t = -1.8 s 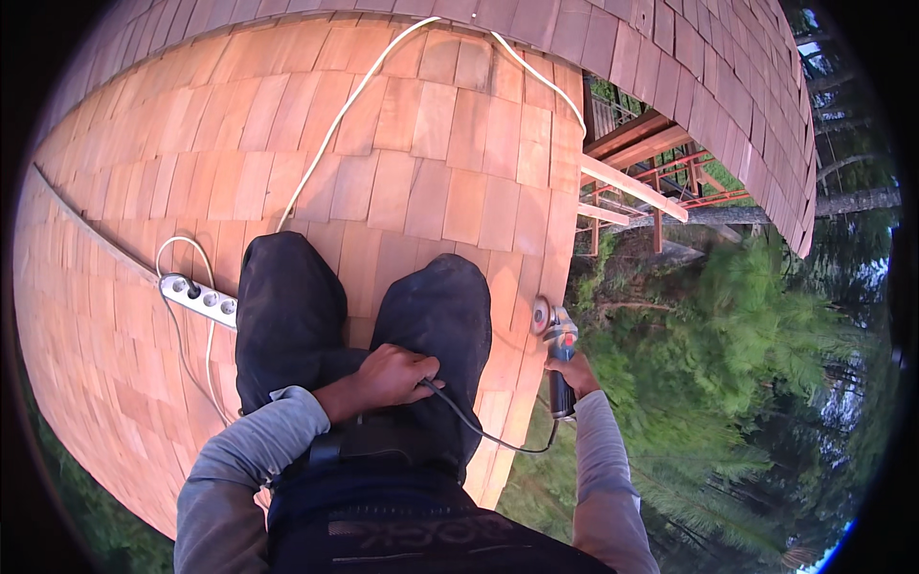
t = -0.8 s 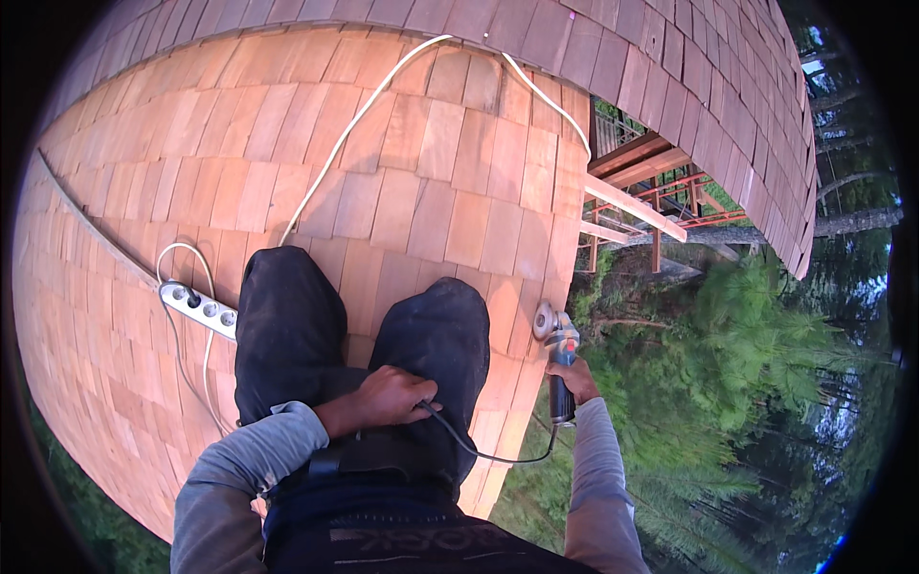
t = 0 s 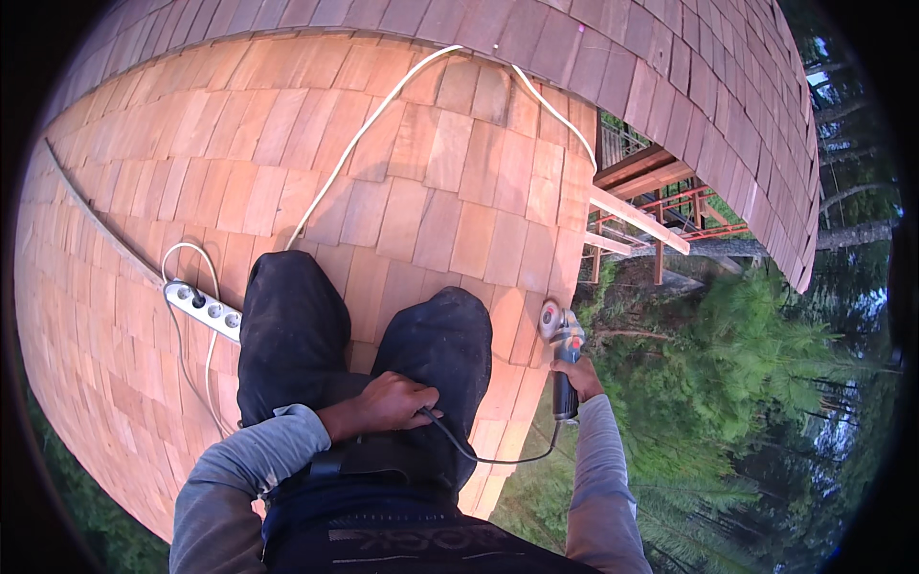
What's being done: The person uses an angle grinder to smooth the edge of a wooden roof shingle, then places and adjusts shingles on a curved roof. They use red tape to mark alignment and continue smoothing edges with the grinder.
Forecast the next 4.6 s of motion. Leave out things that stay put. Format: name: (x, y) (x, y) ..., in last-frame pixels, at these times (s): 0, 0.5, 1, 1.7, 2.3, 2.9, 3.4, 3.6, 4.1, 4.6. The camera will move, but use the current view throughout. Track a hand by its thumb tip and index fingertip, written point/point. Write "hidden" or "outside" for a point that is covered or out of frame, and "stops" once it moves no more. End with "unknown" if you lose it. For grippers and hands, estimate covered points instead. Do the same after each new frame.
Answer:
blue angle grinder: (567, 354) (570, 345) (573, 336) (572, 335) (571, 338) (575, 332) (579, 319) (577, 320) (576, 320) (584, 305)
black power cord: (488, 461) (490, 457) (490, 454) (491, 452) (491, 454) (491, 451) (494, 441) (494, 440) (494, 442) (501, 431)
right hand: (553, 365)/(555, 364) (558, 353)/(560, 352) (560, 344)/(562, 342) (560, 342)/(562, 340) (557, 346)/(560, 345) (562, 339)/(565, 337) (566, 326)/(568, 325) (565, 326)/(567, 325) (565, 328)/(568, 329) (572, 313)/(573, 313)

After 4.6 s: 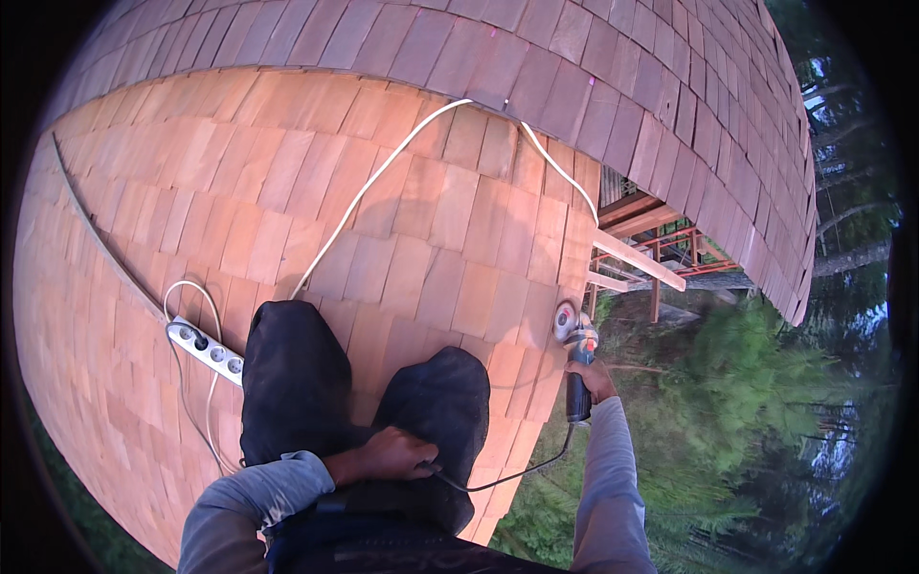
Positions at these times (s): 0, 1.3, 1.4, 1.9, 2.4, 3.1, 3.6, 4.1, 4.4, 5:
blue angle grinder: (580, 357) (584, 346) (583, 348) (582, 352) (593, 336) (592, 335) (597, 323) (594, 325) (598, 319) (595, 329)
black power cord: (497, 482) (503, 476) (500, 477) (504, 476) (512, 467) (513, 465) (515, 459) stops
right hand: (568, 365)/(570, 365) (572, 356)/(575, 356) (571, 357)/(574, 356) (571, 361)/(574, 360) (581, 344)/(583, 344) (581, 344)/(582, 343) (586, 331)/(587, 332) (584, 334)/(585, 334) (589, 326)/(589, 327) (585, 335)/(586, 335)

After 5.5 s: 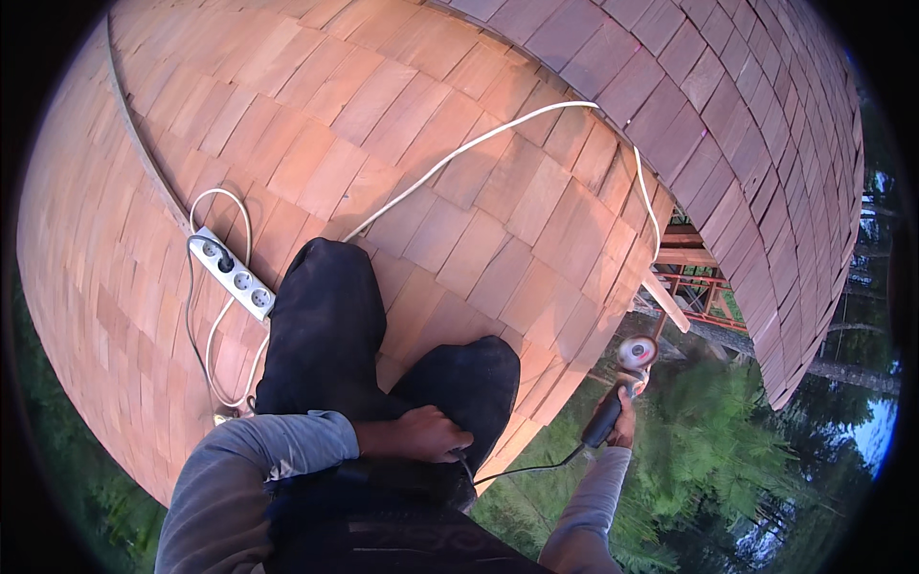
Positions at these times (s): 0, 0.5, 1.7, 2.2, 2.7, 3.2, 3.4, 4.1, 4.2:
blue angle grinder: (620, 392) (604, 448) (256, 216) (224, 151) (280, 175) (312, 194) (304, 208) (346, 254) (382, 262)
black power cord: (511, 471) (458, 475) (385, 391) (385, 391) (385, 391) (385, 391) (385, 391) hidden hidden
wooden shingle offcut strips: hidden hidden (437, 507) (440, 500) (437, 503) (449, 526) (449, 519) (394, 490) (404, 489)
left hand: (455, 461)/(450, 444) (455, 464)/(455, 436) (247, 293)/(262, 267) (200, 240)/(218, 227) (266, 258)/(274, 241) (299, 281)/(310, 249) (291, 302)/(301, 263) (328, 332)/(334, 298) (345, 335)/(355, 304)
right hand: (625, 388)/(611, 391) (620, 460)/(599, 435) (445, 475)/(459, 489) (446, 478)/(445, 486) (445, 485)/(444, 494) (453, 517)/(447, 527) (446, 517)/(441, 526) (390, 490)/(385, 493) (390, 495)/(382, 494)

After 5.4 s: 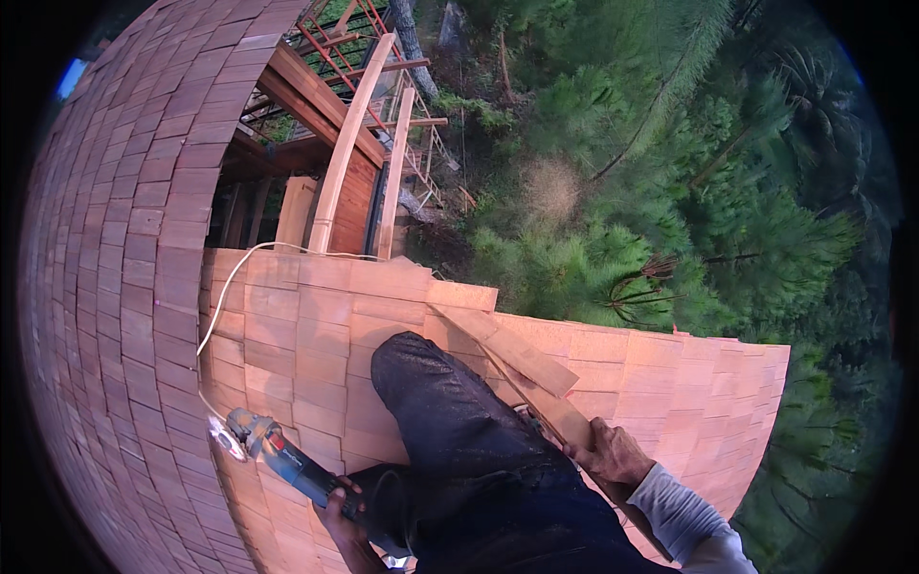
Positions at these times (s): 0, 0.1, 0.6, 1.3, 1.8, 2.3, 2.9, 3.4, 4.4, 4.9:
blue angle grinder: (284, 459) (285, 462) (295, 433) (280, 450) (314, 448) (323, 443) (325, 456) (314, 459) (315, 463) (299, 489)
wooden shingle offcut strips: (560, 409) (566, 410) (711, 390) (624, 364) (607, 337) (604, 328) (594, 335) (564, 320) hidden hidden
left hand: (339, 489)/(329, 474) (340, 489)/(330, 474) (346, 471)/(339, 454) (333, 485)/(329, 476) (361, 483)/(360, 475) (367, 478)/(360, 468) (369, 489)/(354, 474) (364, 496)/(363, 492) (360, 503)/(364, 497) (342, 517)/(342, 506)
right hand: (572, 443)/(600, 428) (574, 445)/(603, 430) (726, 470)/(736, 462) (620, 417)/(631, 424) (618, 395)/(631, 399) (623, 363)/(622, 380) (604, 327)/(597, 355) (552, 301)/(568, 313) (508, 332)/(515, 319) (572, 370)/(609, 342)

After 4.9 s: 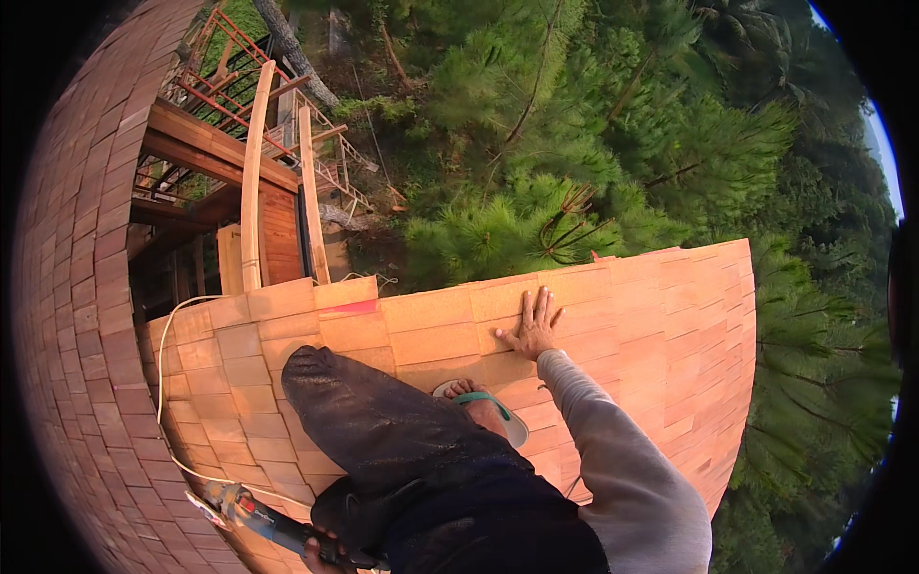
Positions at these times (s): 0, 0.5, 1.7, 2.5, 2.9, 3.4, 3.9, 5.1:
blue angle grinder: (261, 519) (219, 525) (247, 409) (238, 406) (248, 405) (244, 394) (245, 398) (228, 415)
left hand: (306, 538)/(307, 528) (251, 536)/(253, 532) (267, 411)/(274, 417) (262, 417)/(275, 418) (265, 401)/(271, 403) (263, 385)/(270, 392) (264, 390)/(269, 395) (260, 414)/(262, 418)
right hand: (496, 333)/(531, 292) (504, 328)/(535, 293) (466, 312)/(475, 293) (465, 311)/(477, 296) (472, 289)/(480, 285) (600, 258)/(595, 255) (604, 258)/(605, 257) (520, 321)/(532, 294)

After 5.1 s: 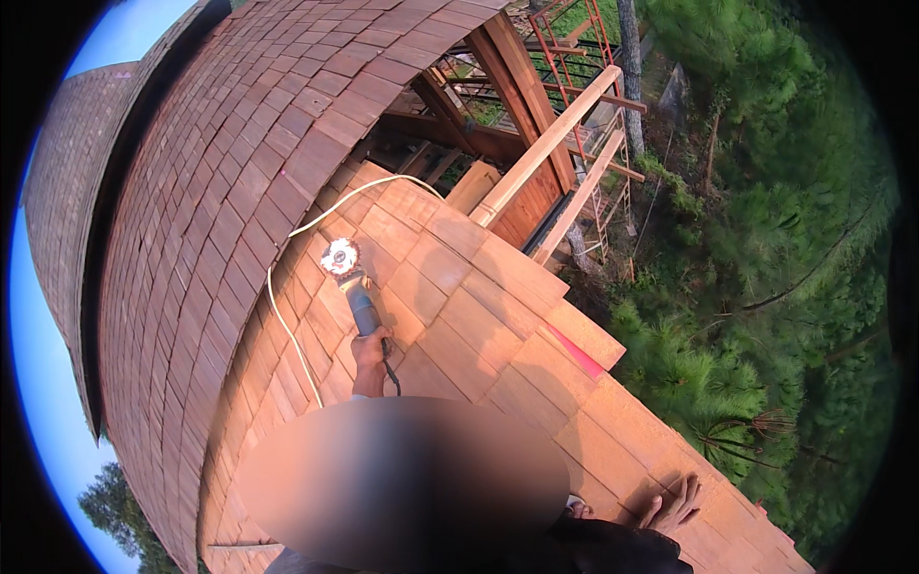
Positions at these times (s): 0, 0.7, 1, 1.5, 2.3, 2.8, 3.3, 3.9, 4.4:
blue angle grinder: (358, 300) (305, 323) (300, 332) (303, 313) stops
white extension cable: (304, 228) (304, 228) (304, 228) (304, 228) (304, 228) (304, 228) (304, 228) (304, 228) (307, 282)
left hand: (386, 329)/(382, 332) (321, 340)/(312, 355) (309, 356)/(295, 363) (374, 267)/(349, 249) (399, 244)/(377, 234) (397, 247)/(375, 235) (398, 245)/(375, 233) (360, 230)/(342, 215) (313, 288)/(297, 294)
right hand: (663, 494)/(692, 480) (578, 414)/(609, 378) (580, 419)/(612, 387) (571, 431)/(604, 399) (574, 447)/(607, 413) (581, 450)/(612, 413) (585, 442)/(613, 411) (639, 418)/(643, 395) (604, 431)/(624, 398)

